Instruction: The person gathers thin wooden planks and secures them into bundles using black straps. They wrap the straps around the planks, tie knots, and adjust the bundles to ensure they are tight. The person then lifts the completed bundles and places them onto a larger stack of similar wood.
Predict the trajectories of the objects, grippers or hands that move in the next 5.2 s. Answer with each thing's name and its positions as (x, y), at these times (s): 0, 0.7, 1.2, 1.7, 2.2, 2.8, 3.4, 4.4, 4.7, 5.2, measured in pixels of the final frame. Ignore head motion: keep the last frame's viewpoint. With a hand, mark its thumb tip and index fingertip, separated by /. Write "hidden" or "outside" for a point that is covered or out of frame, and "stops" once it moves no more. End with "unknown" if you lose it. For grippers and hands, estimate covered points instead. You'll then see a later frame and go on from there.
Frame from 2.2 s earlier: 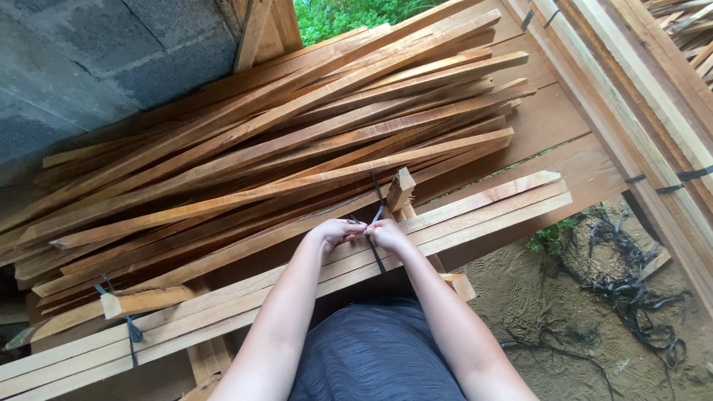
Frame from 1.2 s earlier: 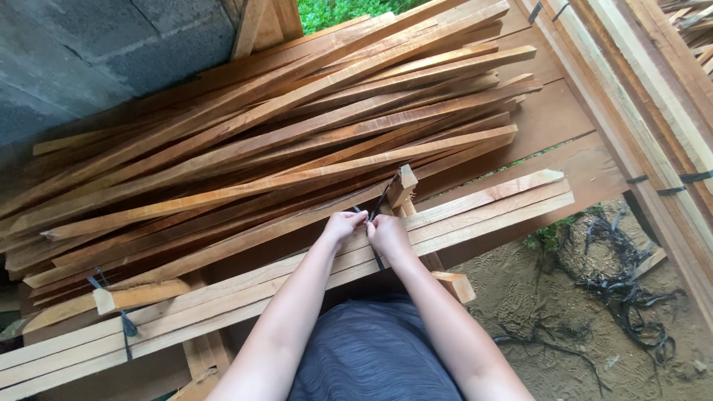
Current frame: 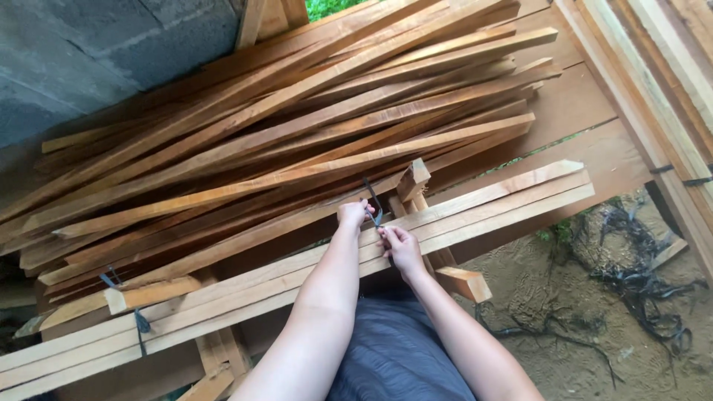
bundle of thin wooden planks: (271, 285) (271, 285) (271, 285) (271, 285) (274, 292) (280, 291) (289, 315) stops
black tying strap: (379, 225) (378, 232) (381, 241) (384, 241) (372, 206) (390, 230) (408, 254) (421, 264) stops
black tying strap: (141, 326) (141, 326) (141, 326) (141, 326) (140, 330) (137, 333) (135, 382) (136, 392) (139, 390) (138, 384)
left hand: (364, 200)/(369, 207) (369, 203)/(371, 208) (369, 202)/(370, 204) (379, 227)/(378, 227) (331, 229)/(326, 232) (295, 248)/(284, 262) (315, 314)/(285, 285) (290, 324)/(284, 294) (293, 326)/(289, 293) (297, 327)/(289, 295)
right hand: (387, 230)/(381, 231) (385, 249)/(380, 254) (371, 223)/(374, 218) (373, 214)/(373, 216) (350, 226)/(354, 214) (342, 265)/(355, 241) (366, 299)/(368, 260) (370, 305)/(366, 271) stops

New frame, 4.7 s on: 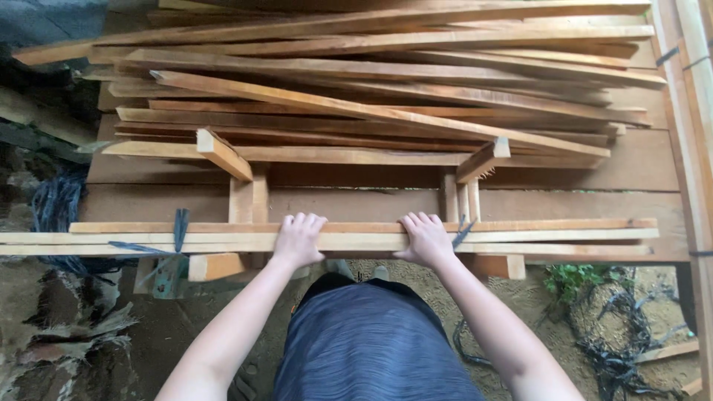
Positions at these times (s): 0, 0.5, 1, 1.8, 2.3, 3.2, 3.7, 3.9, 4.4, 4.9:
bundle of thin wooden planks: (319, 238) (318, 238) (330, 239) (333, 238) (326, 243) (308, 249) (296, 250) (301, 245) (309, 248) (315, 256)
black tying strap: (461, 235) (459, 231) (464, 234) (460, 241) (458, 238) (418, 229) hidden hidden hidden (428, 261)
black tying strap: (178, 239) (178, 236) (192, 233) (210, 232) (197, 240) (201, 258) (204, 258) (207, 255) (196, 254) (192, 263)
left hand: (315, 252)/(322, 220) (319, 253)/(323, 221) (403, 212)/(392, 215) (461, 223)/(440, 231) (449, 220)/(439, 223) (149, 274)/(155, 275) (168, 242)/(185, 245) (172, 245)/(189, 250) (182, 270)/(201, 268) (314, 251)/(317, 263)
right hand: (397, 255)/(400, 222) (394, 252)/(400, 221) (420, 228)/(420, 235) (484, 207)/(448, 223) (464, 217)/(434, 240) (184, 230)/(200, 225) (145, 245)/(183, 244) (145, 250)/(188, 247) (210, 226)/(222, 230) (338, 223)/(358, 236)

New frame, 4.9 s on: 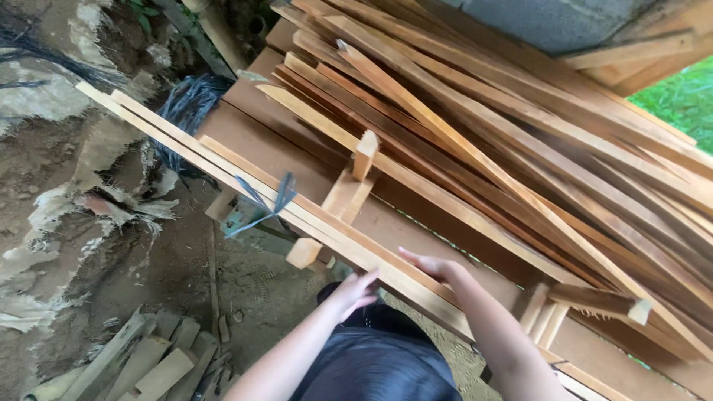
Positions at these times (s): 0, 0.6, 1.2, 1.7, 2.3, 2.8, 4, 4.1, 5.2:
bundle of thin wooden planks: (368, 265) (391, 265) (396, 266) (393, 265) (402, 269) (390, 276) (384, 262) (388, 264) (395, 262)
black tying strap: (476, 348) (525, 324) (525, 330) (521, 342) (518, 341) (503, 342) (513, 340) (511, 341) hidden
black tying strap: (273, 207) (285, 211) (298, 199) (296, 204) (314, 201) (306, 214) (289, 191) stops
left hand: (379, 267)/(367, 273) (387, 250)/(381, 257) (385, 256)/(381, 258) (389, 271)/(380, 286) (510, 305)/(510, 292) (511, 338)/(497, 315) (398, 296)/(441, 258) (397, 297)/(441, 259) (420, 295)/(425, 257)
right hand: (405, 250)/(412, 272) (406, 253)/(423, 266) (404, 263)/(424, 272) (420, 260)/(425, 257) (507, 351)/(481, 354) (528, 346)/(488, 352) (441, 329)/(475, 289) (442, 329)/(474, 284) (445, 310)/(464, 295)

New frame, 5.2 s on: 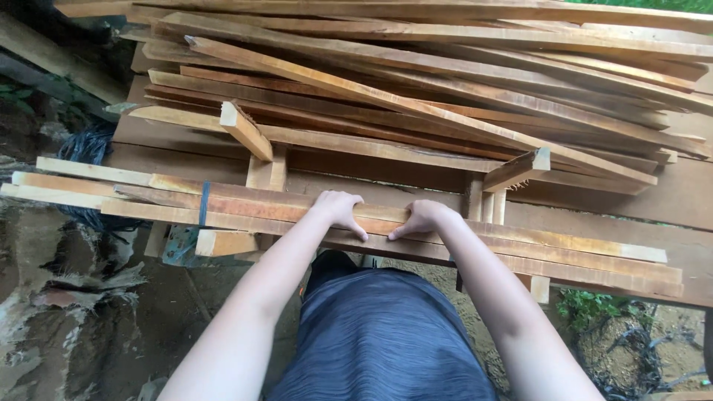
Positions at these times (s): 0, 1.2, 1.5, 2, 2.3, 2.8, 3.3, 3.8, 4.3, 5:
bundle of thin wooden planks: (334, 223) (331, 228) (329, 227) (328, 234) (333, 243) (333, 242) (332, 230) (330, 234) (316, 235) (328, 243)
black tying strap: hidden (464, 240) (463, 242) (461, 249) (461, 255) (461, 253) (468, 253) (458, 249) (406, 248) (410, 250)
black tying strap: (204, 204) (195, 212) (198, 208) (223, 214) (244, 222) (243, 221) (208, 209) (176, 227) (157, 229) (170, 228)
left hand: (366, 240)/(361, 205) (352, 247)/(356, 216) (351, 245)/(355, 219) (454, 236)/(436, 223) (495, 244)/(471, 242) (490, 238)/(473, 239) (347, 259)/(353, 218) (344, 253)/(339, 219) (132, 227)/(140, 228) (179, 215)/(205, 228)
right hand: (390, 241)/(408, 220) (410, 257)/(411, 221) (411, 256)/(415, 227) (467, 267)/(453, 274) (493, 241)/(470, 254) (479, 237)/(460, 262) (368, 260)/(375, 220) (355, 253)/(353, 225) (186, 211)/(203, 204) (173, 214)/(198, 211)

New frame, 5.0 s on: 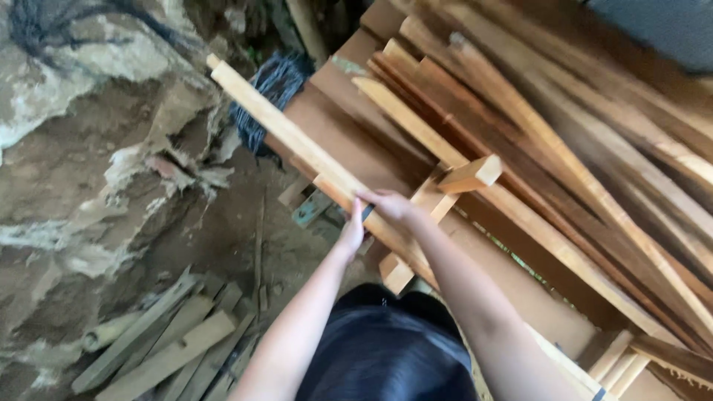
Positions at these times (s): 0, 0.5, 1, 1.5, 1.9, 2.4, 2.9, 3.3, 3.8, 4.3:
bundle of thin wooden planks: (462, 292) (467, 289) (481, 293) (498, 288) (494, 283) (492, 283) (496, 289) (495, 287) (499, 299) (499, 293)
black tying strap: (599, 393) (607, 390) (614, 387) (620, 384) (619, 370) (614, 369) (619, 369) (613, 371) (615, 378) (607, 369)
black tying strap: (365, 212) (396, 225) (405, 219) (436, 214) (436, 206) (432, 206) (440, 216) (442, 213) (452, 227) (460, 224)
left hand: (360, 191)/(358, 206) (421, 244)/(411, 220) (498, 323)/(477, 292) (491, 318)/(513, 275) (475, 307)/(520, 267) (475, 302)/(519, 269) (472, 305)/(514, 269) (470, 303)/(510, 271) (543, 319)/(524, 289) (557, 327)/(528, 301)
right hand: (360, 190)/(368, 192) (529, 298)/(529, 285) (533, 338)/(531, 317) (529, 346)/(560, 309) (520, 344)/(558, 300) (522, 343)/(557, 298) (530, 352)/(568, 306) (525, 352)/(559, 308) (575, 374)/(569, 376) (640, 393)/(584, 378)

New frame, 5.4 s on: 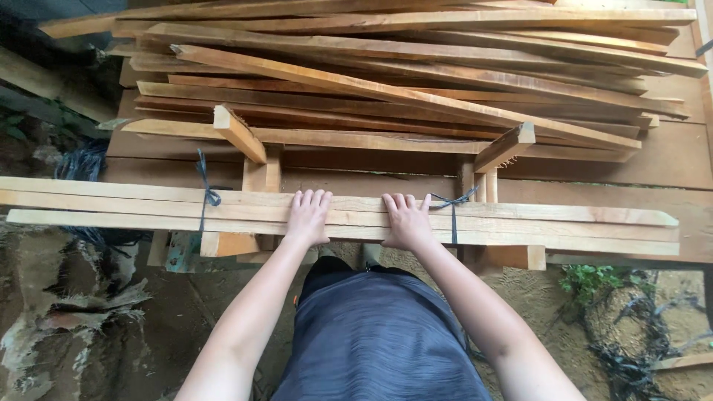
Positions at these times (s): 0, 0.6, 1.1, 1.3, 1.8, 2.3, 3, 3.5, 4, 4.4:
bundle of thin wooden planks: (330, 217) (336, 208) (334, 212) (336, 213) (352, 201) (453, 223) outside outside outside outside
black tying strap: (453, 212) (462, 188) (462, 206) (461, 205) (518, 186) (693, 277) outside outside outside outside
black tying strap: (209, 197) (216, 189) (214, 191) (214, 194) (195, 178) (264, 172) outside outside outside outside
left hand: (323, 243)/(328, 194) (322, 222)/(325, 231) (302, 201)/(305, 211) (302, 203)/(306, 211) (314, 193)/(318, 198) (398, 208)/(395, 206) outside/(668, 240) outside outside outside
right hand: (384, 245)/(386, 196) (387, 206)/(405, 193) (388, 208)/(404, 206) (388, 207)/(405, 206) (417, 199)/(437, 194) (544, 239)/(561, 227) outside outside outside outside

